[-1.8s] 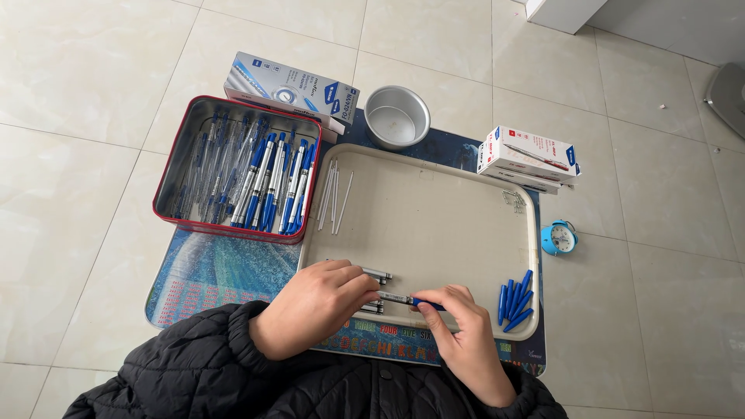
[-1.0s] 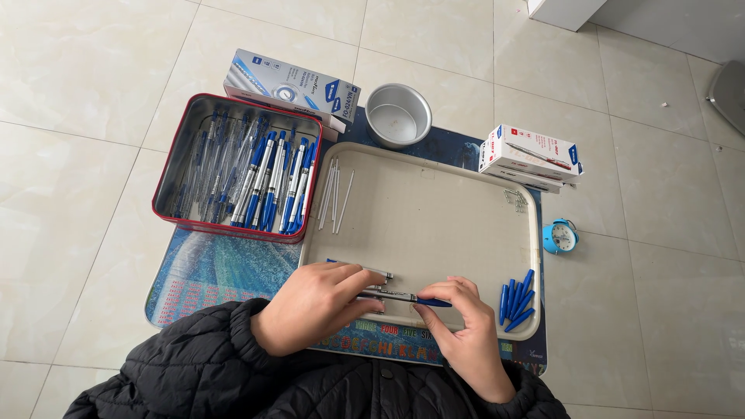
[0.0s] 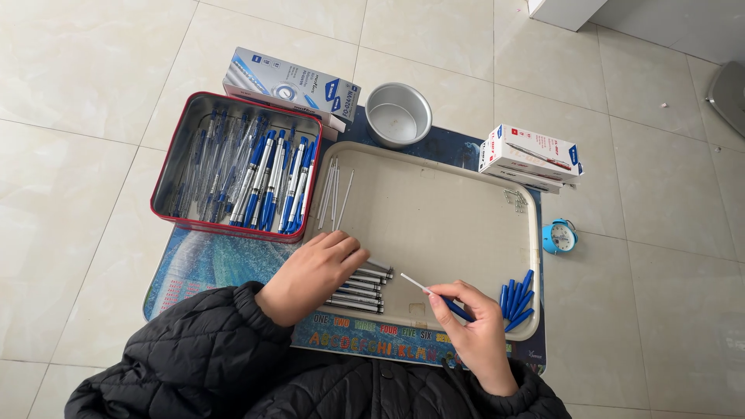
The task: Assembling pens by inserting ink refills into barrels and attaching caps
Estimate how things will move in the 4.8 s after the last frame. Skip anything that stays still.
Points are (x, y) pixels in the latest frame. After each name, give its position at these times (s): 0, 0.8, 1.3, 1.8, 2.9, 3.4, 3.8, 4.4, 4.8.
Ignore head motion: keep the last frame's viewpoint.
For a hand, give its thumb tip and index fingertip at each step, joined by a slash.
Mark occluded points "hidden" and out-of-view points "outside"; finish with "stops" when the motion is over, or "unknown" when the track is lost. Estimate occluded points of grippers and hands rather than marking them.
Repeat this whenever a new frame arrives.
blue pen grip: (455, 308) (512, 290) (524, 221) hidden (484, 295) (491, 294) stops
white ink refill: (416, 283) (372, 206) (357, 193) (357, 194) (358, 190) (349, 179) (358, 180) hidden hidden
bunch of white ink refills: (333, 194) (333, 194) (333, 194) (333, 194) (333, 194) (335, 173) (339, 175) (376, 179) (364, 188)
left hand: (348, 264)/(357, 260) (329, 229)/(342, 219) (337, 235)/(347, 226) (335, 235)/(346, 224) (359, 236)/(366, 222) (343, 215)/(342, 195) (345, 210)/(348, 185) (362, 192)/(372, 189) (358, 230)/(356, 231)
right hand: (432, 297)/(423, 295) (485, 273)/(478, 275) (513, 220)/(513, 218) (515, 227)/(522, 230) (486, 275)/(495, 283) (470, 293)/(479, 279) (476, 298)/(491, 284) (471, 296)/(478, 283) (475, 297)/(482, 286)

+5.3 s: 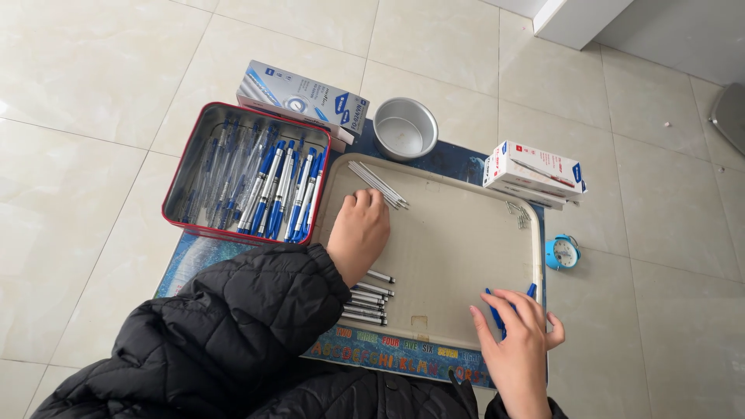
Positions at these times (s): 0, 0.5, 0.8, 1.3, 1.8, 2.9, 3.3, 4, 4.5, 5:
white pen barrel with blue clip: hidden hidden (302, 153) (390, 313) (398, 303) (405, 294) (403, 295) (372, 272) stops
blue pen grip: hidden hidden hidden (437, 325) (429, 312) (435, 302) (435, 301) (452, 312) (435, 310) (512, 300)
white ink refill: hidden hidden hidden hidden hidden hidden hidden (421, 287) (400, 291) (388, 258)
left hand: (375, 215)/(374, 202) (281, 172)/(288, 178) (282, 173)/(286, 178) (399, 329)/(406, 314) (398, 310)/(400, 297) (395, 293)/(394, 286) (394, 293)/(373, 292) (368, 274)/(359, 267) (379, 290)/(376, 269) (354, 222)/(350, 226)
right hand: (474, 312)/(480, 301) (458, 311)/(462, 301) (448, 309)/(452, 298) (426, 324)/(414, 314) (415, 326)/(422, 295) (434, 302)/(436, 298) (432, 302)/(435, 298) (433, 300)/(433, 297) (419, 309)/(420, 301) (491, 282)/(488, 282)

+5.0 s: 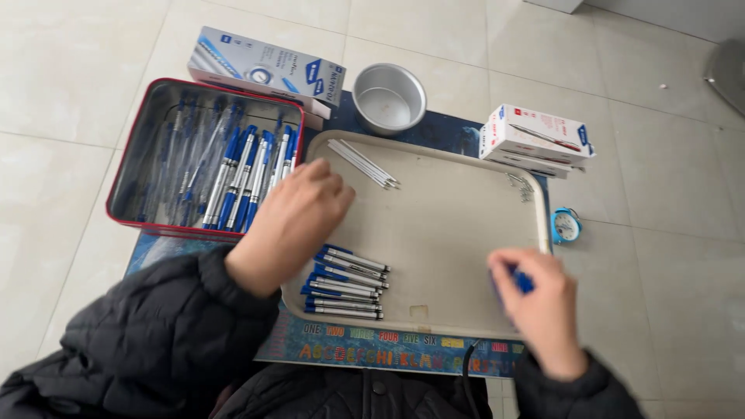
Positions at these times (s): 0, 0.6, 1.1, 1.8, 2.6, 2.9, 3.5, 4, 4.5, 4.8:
blue pen grip: (520, 280) (543, 198) (508, 301) hidden hidden hidden hidden hidden hidden hidden
white ink refill: (378, 244) (364, 209) (365, 210) (378, 184) hidden hidden hidden hidden hidden hidden
white pen barrel with blue clip: hidden hidden hidden hidden hidden (252, 111) (404, 314) (400, 318) (411, 331) (400, 329)
left hand: (335, 206)/(330, 211) (322, 204)/(329, 197) (330, 198)/(334, 212) (368, 206)/(373, 207) (251, 168)/(264, 176) (251, 131)/(235, 138) (371, 321)/(387, 306) (380, 329)/(379, 319) (385, 333)/(387, 323) (376, 346)/(359, 343)
right hand: (495, 263)/(493, 263) (533, 199)/(539, 190) (478, 288)/(484, 291) (476, 285)/(479, 289) (466, 293)/(465, 303) (474, 291)/(475, 300) (429, 326)/(421, 313) (439, 322)/(429, 318) (420, 343)/(412, 343) (432, 322)/(417, 318)

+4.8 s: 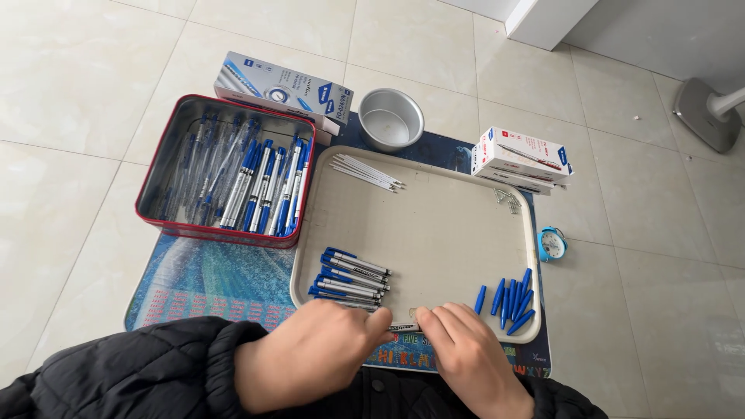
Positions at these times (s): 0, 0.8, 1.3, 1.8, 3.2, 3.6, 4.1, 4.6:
white pen barrel with blue clip: (402, 328) (390, 313) (391, 314) (380, 313) (367, 316) stops
blue pen grip: hidden (433, 318) (434, 319) (426, 321) (502, 278) (523, 223) (523, 268) (500, 291)
white ink refill: hidden hidden hidden hidden hidden (379, 192) (373, 191) (356, 193)
left hand: (381, 340)/(366, 337) (380, 321)/(372, 312) (381, 320)/(376, 310) (373, 318)/(375, 299) (351, 241)/(368, 243) (339, 204)/(345, 197) (345, 214)/(355, 203) (355, 207)/(335, 218)
right hand: (432, 319)/(418, 315) (421, 324)/(418, 311) (419, 325)/(419, 303) (411, 327)/(407, 311) (477, 268)/(474, 272) (514, 223)/(512, 218) (495, 261)/(496, 259) (481, 288)/(497, 290)

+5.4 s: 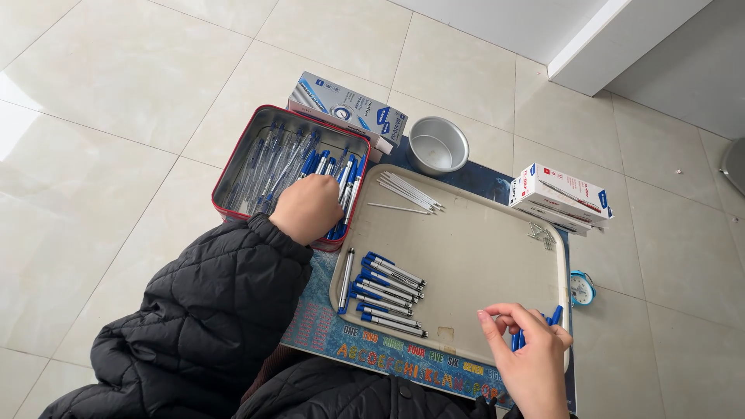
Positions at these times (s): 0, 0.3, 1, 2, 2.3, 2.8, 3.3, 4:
white pen barrel with blue clip: hidden (331, 166) (339, 187) (432, 321) (431, 320) (429, 321) (422, 312) (405, 289)
blue pen grip: hidden hidden (365, 201) (455, 332) (462, 330) (461, 333) (466, 333) (489, 340)
left hand: (323, 204)/(321, 207) (332, 208)/(326, 195) (354, 197)/(341, 214) (424, 321)/(409, 317) (422, 322)/(408, 317) (410, 312)/(395, 311) (414, 318)/(409, 296) (385, 270)/(366, 281)
right hand: (481, 319)/(483, 321) (483, 320)/(484, 323) (489, 324)/(490, 327) (450, 339)/(447, 313) (448, 334)/(454, 320) (451, 335)/(454, 322) (456, 334)/(460, 319) (467, 329)/(464, 325)

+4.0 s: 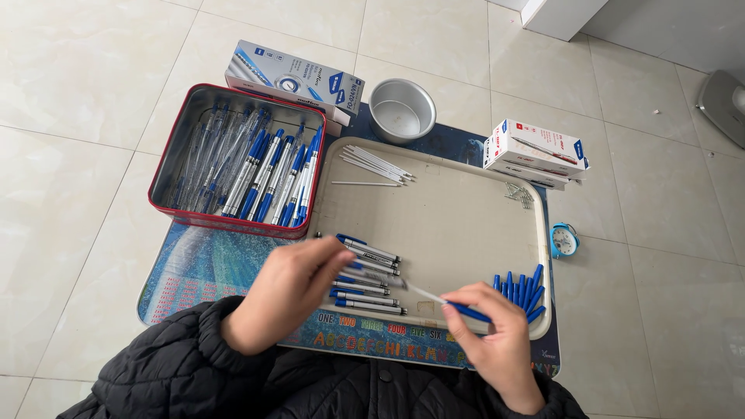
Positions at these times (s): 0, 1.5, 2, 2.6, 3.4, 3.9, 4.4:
blue pen grip: (469, 312) (511, 292) (511, 292) hidden hidden hidden hidden
white ink refill: (426, 293) (390, 203) (382, 185) stops
blue and white pen: hidden hidden hidden hidden (299, 163) (414, 263) (409, 305)
left hand: (349, 257)/(330, 271) (342, 204)/(346, 200) (361, 217)/(371, 205) (369, 224)/(370, 206) (285, 201)/(282, 201) (373, 263)/(374, 261) (382, 312)/(384, 310)
right hand: (443, 307)/(440, 303) (515, 229)/(513, 226) (523, 218)/(532, 216) (480, 274)/(485, 277) (466, 300)/(465, 301) (458, 301)/(462, 259) (424, 313)/(415, 298)

